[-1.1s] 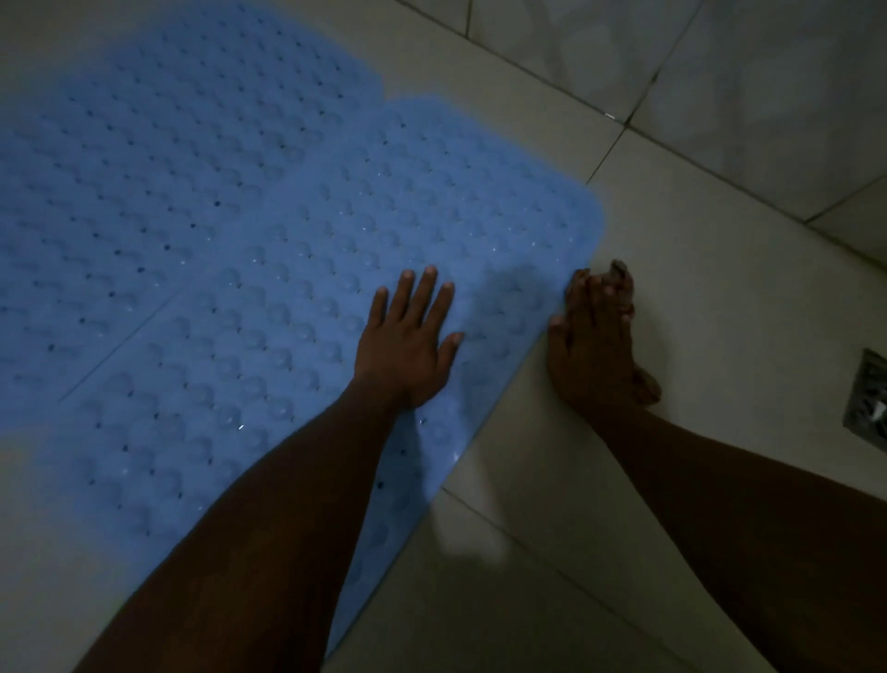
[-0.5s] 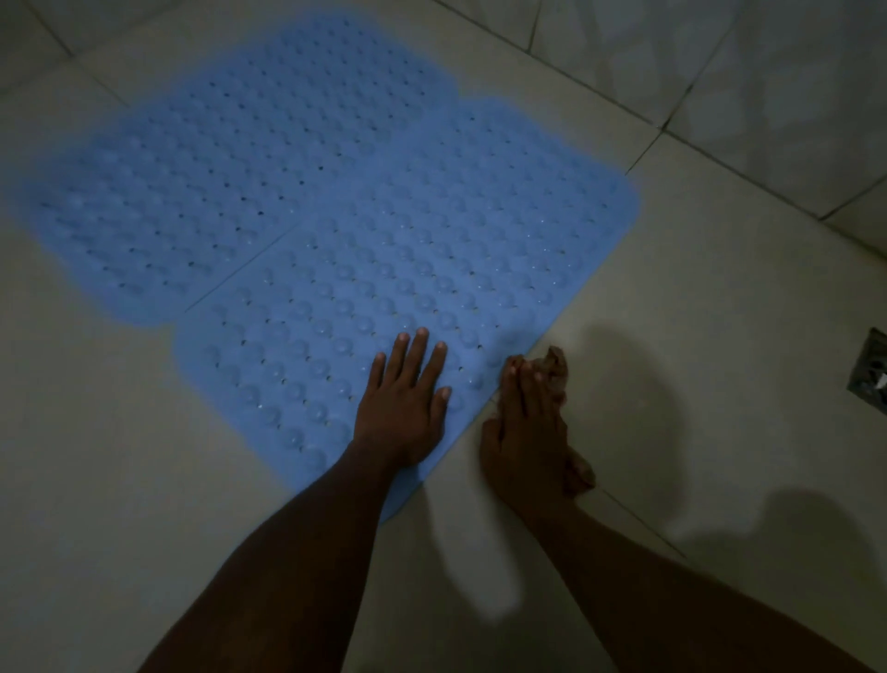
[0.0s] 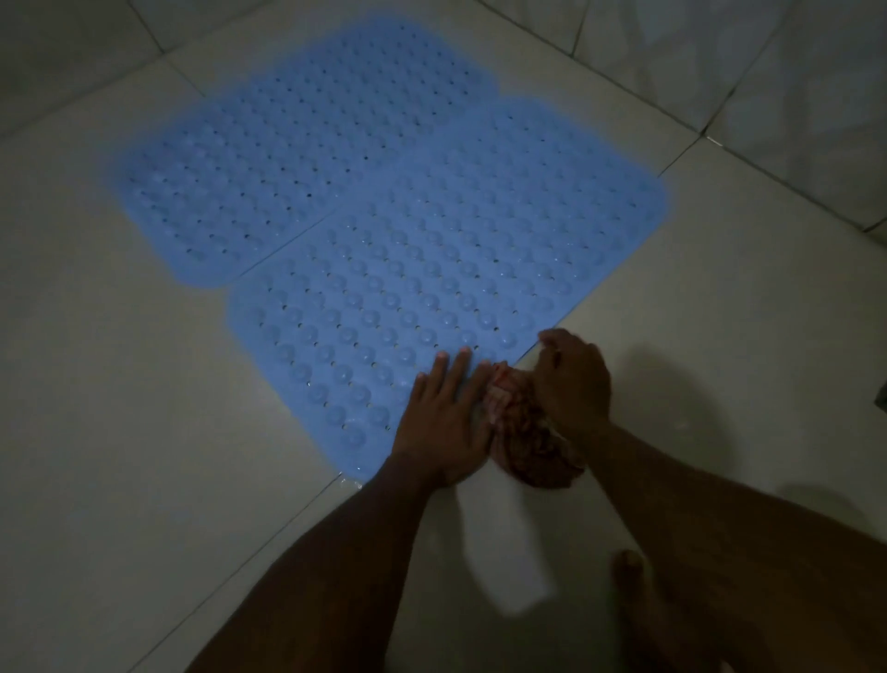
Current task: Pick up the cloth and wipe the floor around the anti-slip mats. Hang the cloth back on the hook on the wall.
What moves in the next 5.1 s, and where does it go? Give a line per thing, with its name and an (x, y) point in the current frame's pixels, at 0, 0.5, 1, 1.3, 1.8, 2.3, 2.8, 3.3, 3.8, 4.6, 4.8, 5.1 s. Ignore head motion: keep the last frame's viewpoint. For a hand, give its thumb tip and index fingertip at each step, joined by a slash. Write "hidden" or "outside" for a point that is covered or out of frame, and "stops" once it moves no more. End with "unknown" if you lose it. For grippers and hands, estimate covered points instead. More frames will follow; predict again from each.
red checked cloth: (527, 430) (502, 464) (386, 515) (311, 475) (252, 377) (200, 374) (93, 20) outside outside hidden hidden hidden
left hand: (491, 413)/(482, 359) (495, 465)/(492, 419) (375, 530)/(370, 479) (300, 472)/(278, 433) (246, 377)/(215, 354) (210, 302)/(188, 345) outside/(135, 14) outside outside unknown
right hand: (551, 347)/(542, 333) (502, 359)/(495, 336) (449, 368)/(449, 338) (393, 364)/(399, 335) (365, 378)/(375, 335) (312, 323)/(313, 300) outside outside outside unknown

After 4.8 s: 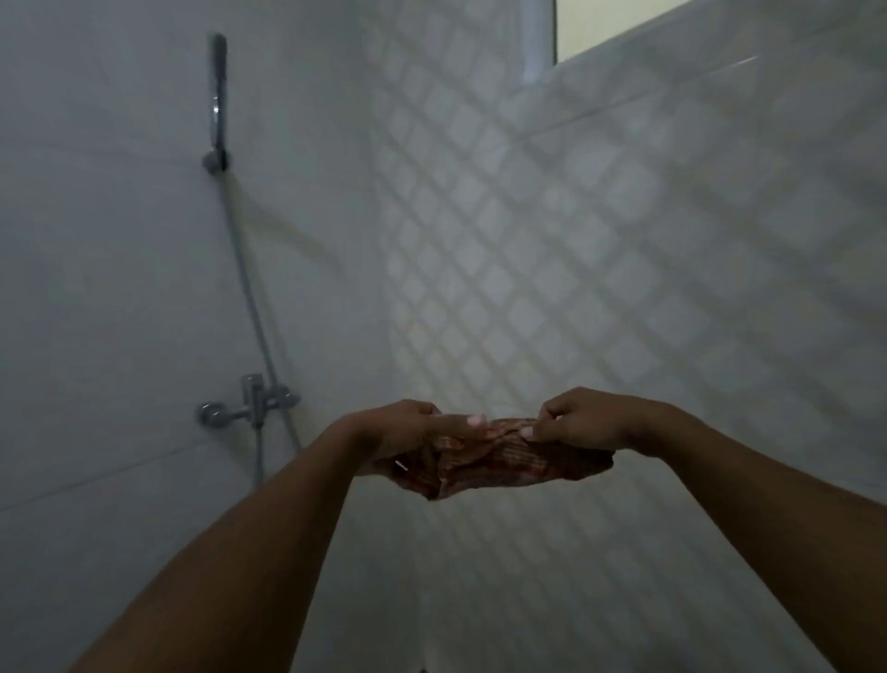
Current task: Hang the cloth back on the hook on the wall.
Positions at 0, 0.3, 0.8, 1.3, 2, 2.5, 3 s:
red checked cloth: (492, 458) (685, 405) outside hidden hidden hidden hidden
left hand: (485, 433)/(456, 443) (659, 384)/(631, 388) outside unknown
right hand: (519, 434)/(546, 447) (716, 351)/(738, 399) outside unknown

